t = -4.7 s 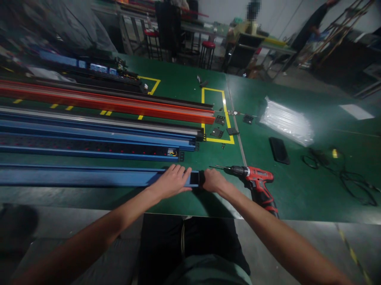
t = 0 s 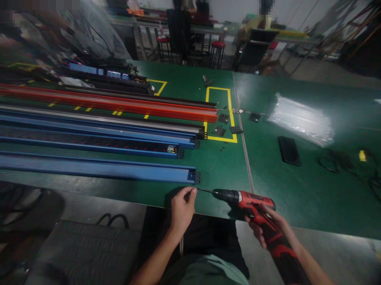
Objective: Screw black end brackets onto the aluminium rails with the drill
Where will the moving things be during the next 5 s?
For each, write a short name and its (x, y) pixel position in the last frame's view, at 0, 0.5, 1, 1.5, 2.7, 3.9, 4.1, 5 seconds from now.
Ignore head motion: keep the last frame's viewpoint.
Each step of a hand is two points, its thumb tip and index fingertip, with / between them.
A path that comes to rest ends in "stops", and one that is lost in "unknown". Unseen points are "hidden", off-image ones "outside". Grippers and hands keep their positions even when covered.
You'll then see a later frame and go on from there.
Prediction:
red and black cordless drill: (255, 209) (257, 208) (258, 208) (258, 208) (260, 207) (262, 204) stops
small screw: hidden (200, 190) (200, 191) (200, 191) (196, 189) (199, 183) stops
right hand: (259, 206)/(248, 219) (258, 221)/(249, 219) (258, 222)/(250, 220) (258, 221)/(249, 220) (258, 223)/(247, 219) (260, 220)/(250, 215) (259, 220)/(250, 215) (256, 220)/(248, 215)

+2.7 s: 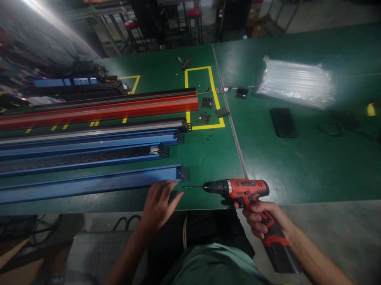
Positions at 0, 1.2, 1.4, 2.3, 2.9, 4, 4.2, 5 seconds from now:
red and black cordless drill: (248, 196) (250, 193) (250, 193) (249, 193) (246, 192) (245, 191) (244, 190) (242, 187)
small screw: (185, 187) (187, 180) (187, 179) (187, 179) hidden hidden hidden hidden
left hand: (180, 193)/(178, 184) (177, 182)/(185, 175) (178, 182)/(186, 175) (181, 174)/(181, 168) stops
right hand: (252, 210)/(240, 207) (253, 207)/(242, 204) (252, 206)/(243, 203) (250, 206)/(242, 203) (248, 207)/(235, 202) (247, 207)/(235, 202) (245, 206)/(235, 201) (242, 200)/(231, 199)

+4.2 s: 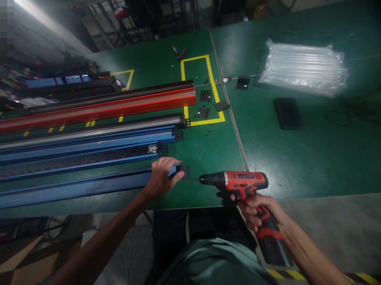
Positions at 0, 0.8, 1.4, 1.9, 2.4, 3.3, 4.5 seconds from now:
red and black cordless drill: (246, 187) (243, 184) (242, 183) (243, 180) (244, 179) (244, 187) hidden
blue aluminium rail: (89, 187) (83, 188) (74, 190) (76, 188) (75, 189) (59, 199) (45, 197)
left hand: (182, 172)/(181, 165) (183, 171)/(182, 165) (181, 167)/(183, 164) (177, 164)/(183, 164) (177, 165)/(183, 164) (182, 179)/(183, 162) (183, 179)/(185, 160)
right hand: (247, 204)/(237, 199) (244, 197)/(233, 196) (245, 200)/(233, 192) (244, 199)/(238, 196) (242, 199)/(235, 195) (244, 203)/(233, 192) unknown

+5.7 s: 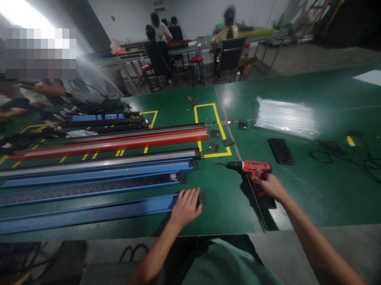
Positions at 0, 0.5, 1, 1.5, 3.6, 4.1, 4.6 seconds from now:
blue aluminium rail: (95, 214) (90, 220) (77, 220) (74, 219) (107, 215) (79, 218) (66, 225)
black end bracket: (202, 199) (201, 199) (202, 199) (202, 198) (201, 197) (204, 197) (213, 192)
left hand: (199, 202)/(199, 189) (194, 204)/(195, 194) (129, 228)/(132, 213) (106, 221)/(112, 212) unknown
right hand: (252, 178)/(255, 181) (255, 177)/(261, 178) (226, 193)/(227, 180) (214, 182)/(213, 177) (181, 218)/(177, 209) (183, 211)/(177, 207) (195, 210)/(182, 202)

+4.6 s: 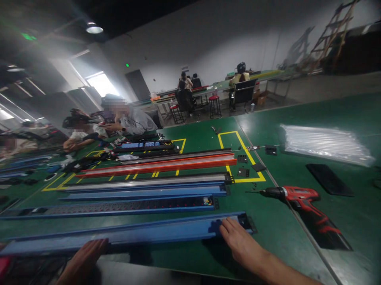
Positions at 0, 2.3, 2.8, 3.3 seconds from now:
blue aluminium rail: (122, 237) (152, 170) (153, 166) (157, 173)
right hand: (235, 243)/(218, 232) (218, 171)/(215, 171) (215, 169)/(217, 172) (230, 161)/(229, 163)

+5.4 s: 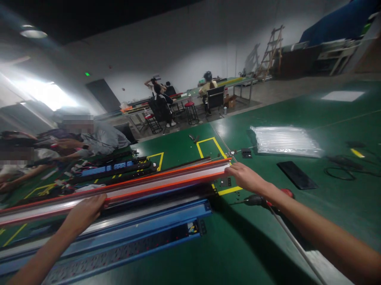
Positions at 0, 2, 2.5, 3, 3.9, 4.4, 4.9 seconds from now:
red aluminium rail: (116, 194) outside outside outside outside outside outside
right hand: (235, 174)/(225, 175) (284, 273)/(263, 267) (281, 269)/(258, 262) (256, 262)/(241, 257) (255, 254)/(257, 260) (242, 254)/(244, 256) (245, 266)/(234, 242)

